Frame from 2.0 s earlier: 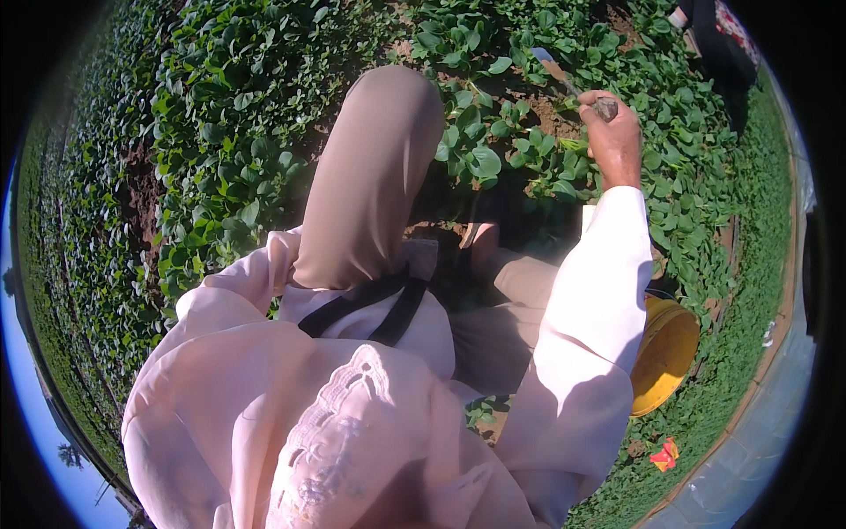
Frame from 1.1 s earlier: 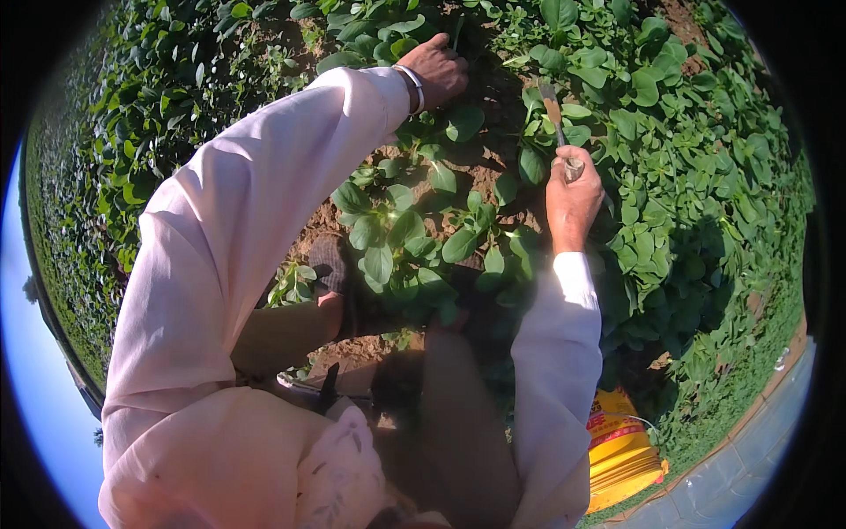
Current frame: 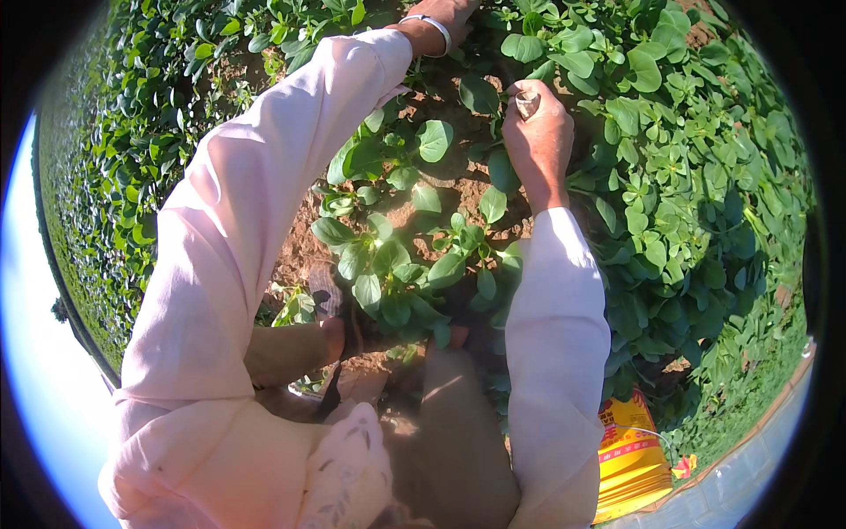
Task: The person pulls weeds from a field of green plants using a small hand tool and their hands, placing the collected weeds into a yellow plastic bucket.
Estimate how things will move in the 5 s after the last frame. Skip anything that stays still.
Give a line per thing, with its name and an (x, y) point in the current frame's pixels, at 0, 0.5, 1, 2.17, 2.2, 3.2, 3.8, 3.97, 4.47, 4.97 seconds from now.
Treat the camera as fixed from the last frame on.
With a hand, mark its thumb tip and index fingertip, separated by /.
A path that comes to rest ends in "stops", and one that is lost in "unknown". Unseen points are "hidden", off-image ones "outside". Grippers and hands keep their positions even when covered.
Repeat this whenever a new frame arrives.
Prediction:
small metal weeding tool: (517, 90) (526, 86) (487, 71) (549, 68) (548, 75) (531, 42) (522, 31) (518, 13) (552, 70) (520, 32)
bunch of weeds: hidden hidden hidden hidden hidden (487, 28) (473, 11) (469, 24) (463, 24) (468, 10)
left hand: (463, 30)/(462, 12) (461, 12)/(454, 8) (419, 4)/outside (463, 21)/(470, 8) (468, 21)/(478, 10) (496, 6)/outside outside outside (430, 15)/outside (451, 6)/outside
right hand: (512, 107)/(515, 93) (523, 101)/(522, 90) (485, 88)/(483, 79) (548, 102)/(551, 93) (546, 103)/(550, 93) (524, 48)/(529, 38) (511, 34)/(514, 23) (508, 15)/(512, 9) (543, 80)/(547, 74) (516, 47)/(517, 37)

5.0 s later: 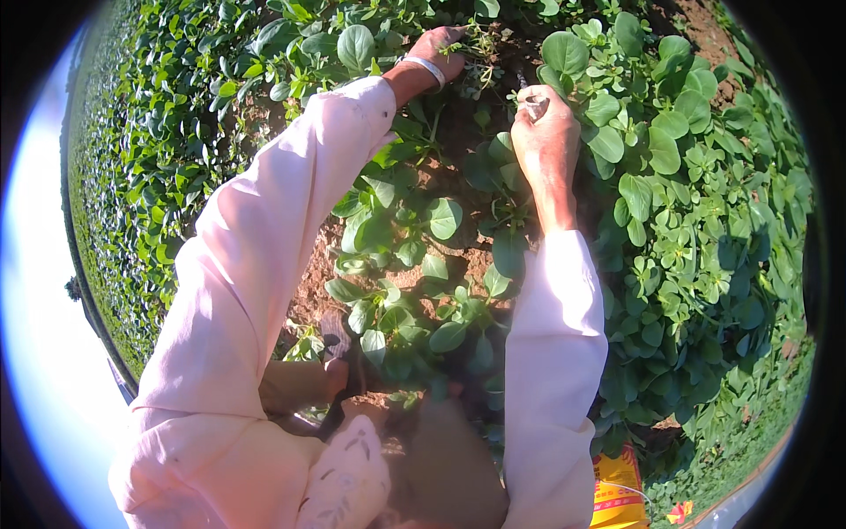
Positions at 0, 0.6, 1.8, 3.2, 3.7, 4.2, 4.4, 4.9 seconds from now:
small metal weeding tool: (527, 93) (553, 130) (480, 76) (452, 87) (446, 68) (466, 72) (417, 63) (456, 78)
bunch of weeds: (478, 60) (405, 56) (443, 83) (414, 75) (407, 61) (429, 55) (380, 57) (382, 57)
left hand: (461, 56)/(466, 29) (371, 77)/(396, 54) (431, 55)/(443, 24) (408, 63)/(422, 51) (398, 45)/(397, 40) (400, 28)/(398, 25) (387, 31)/(385, 15) (361, 26)/(365, 22)
right hand: (523, 110)/(524, 99) (531, 121)/(534, 119) (476, 102)/(481, 89) (458, 115)/(461, 101) (446, 96)/(448, 84) (457, 89)/(457, 80) (431, 77)/(433, 67) (467, 105)/(467, 97)

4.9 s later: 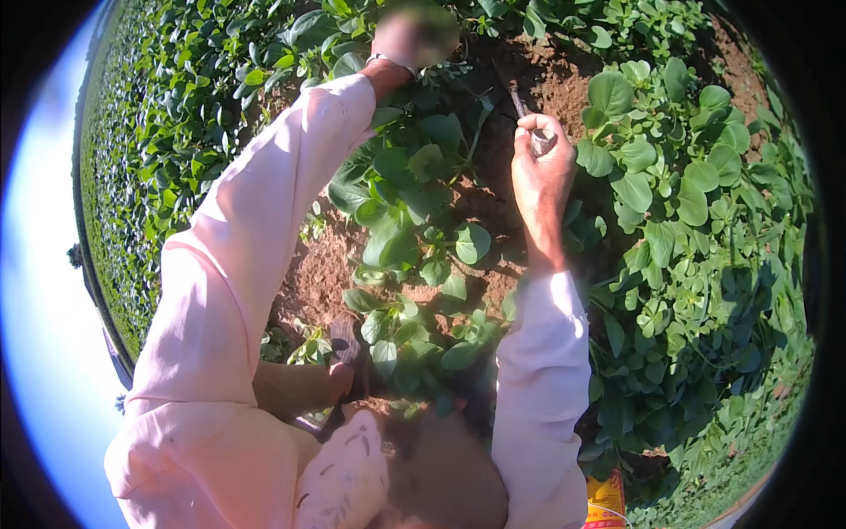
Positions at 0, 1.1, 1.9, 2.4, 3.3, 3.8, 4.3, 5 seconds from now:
small metal weeding tool: (520, 106) (491, 109) (506, 124) (488, 112) (458, 130) (451, 121) (447, 106) (450, 95)
bunch of weeds: (443, 66) (449, 83) (455, 106) (441, 112) (415, 124) (355, 151) (412, 117) (405, 99)
left hand: (426, 30)/(431, 27) (441, 57)/(439, 47) (426, 104)/(448, 87) (414, 114)/(436, 88) (404, 139)/(414, 100) (352, 151)/(359, 108) (404, 86)/(415, 81) (378, 92)/(390, 86)
right hand: (524, 135)/(527, 127) (487, 143)/(493, 129) (509, 165)/(512, 149) (490, 140)/(493, 127) (459, 151)/(460, 136) (463, 142)/(460, 128) (445, 121)/(446, 110) (459, 116)/(459, 111)

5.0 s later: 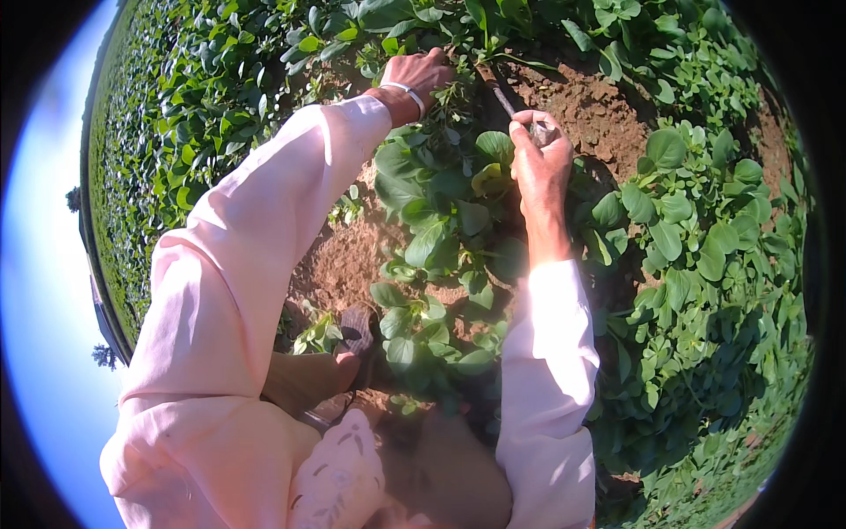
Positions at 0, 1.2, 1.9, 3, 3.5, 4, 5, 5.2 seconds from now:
small metal weeding tool: (508, 106) (508, 129) (526, 118) (504, 131) (503, 120) (537, 193) (553, 227) (552, 225)
bunch of weeds: (452, 98) (320, 102) (475, 98) (393, 76) (473, 95) (435, 71) (496, 165) (490, 196)
left hand: (427, 85)/(439, 82) (287, 83)/(315, 66) (452, 90)/(457, 76) (384, 61)/(389, 60) (450, 75)/(452, 72) (430, 70)/(440, 67) (475, 137)/(467, 134) (464, 187)/(475, 177)
right hand: (512, 128)/(513, 123) (520, 161)/(522, 150) (529, 133)/(525, 124) (517, 147)/(517, 136) (499, 129)/(502, 120) (547, 216)/(548, 211) (563, 257)/(564, 246) (560, 260)/(564, 249)

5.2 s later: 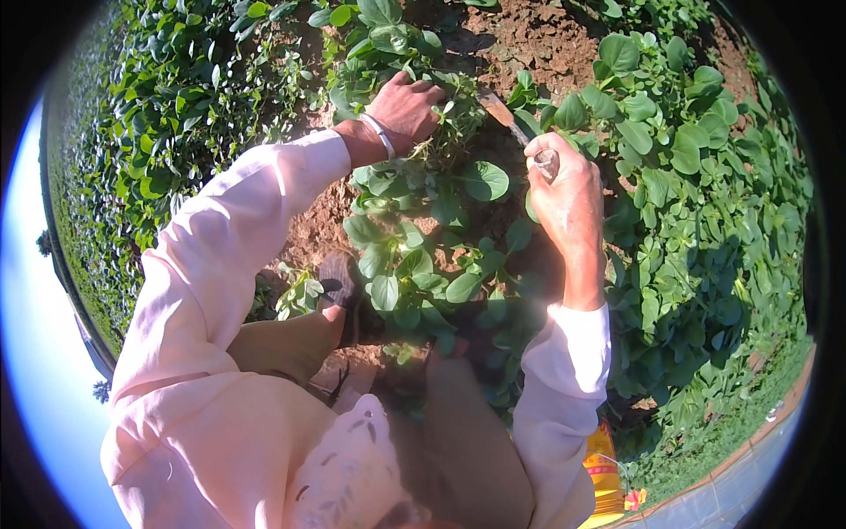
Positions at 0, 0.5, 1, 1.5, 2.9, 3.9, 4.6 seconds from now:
small metal weeding tool: (518, 132) (516, 136) (501, 126) (486, 129) (476, 107) (393, 76) (483, 128)
bunch of weeds: (452, 122) (463, 123) (462, 120) (451, 96) (294, 120) (323, 169) (352, 184)
left hand: (425, 116)/(434, 106) (436, 106)/(464, 88) (438, 98)/(442, 91) (427, 79)/(433, 73) (282, 123)/(279, 100) (303, 164)/(305, 138) (335, 166)/(356, 141)
right hand: (533, 165)/(534, 154) (521, 161)/(523, 147) (501, 146)/(503, 134) (485, 140)/(487, 126) (476, 127)/(479, 121) (415, 108)/(420, 103) (487, 150)/(494, 147)

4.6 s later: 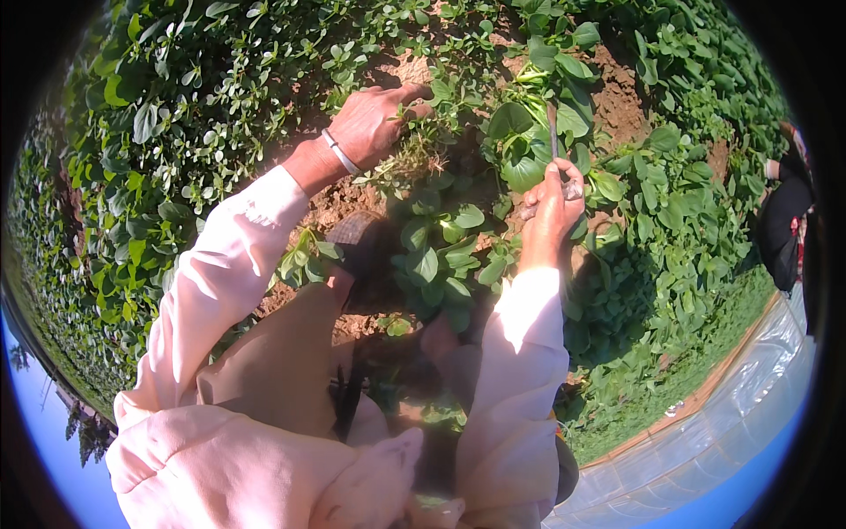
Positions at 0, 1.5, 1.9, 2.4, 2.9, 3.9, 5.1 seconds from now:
small metal weeding tool: (555, 145) (498, 172) (500, 162) (497, 157) (480, 162) (499, 120) (506, 69)
bunch of weeds: (414, 148) (470, 138) (461, 137) (462, 134) (401, 131) (457, 108) (451, 56)
left hand: (400, 123)/(432, 106) (458, 107)/(472, 94) (449, 112)/(467, 103) (470, 100)/(487, 86) (380, 115)/(407, 96) (465, 69)/(475, 58) (455, 14)/(459, 3)
right hand: (554, 165)/(557, 164) (486, 185)/(496, 174) (488, 176)/(499, 167) (486, 174)/(496, 160) (471, 197)/(480, 186) (491, 131)/(498, 124) (501, 85)/(506, 80)

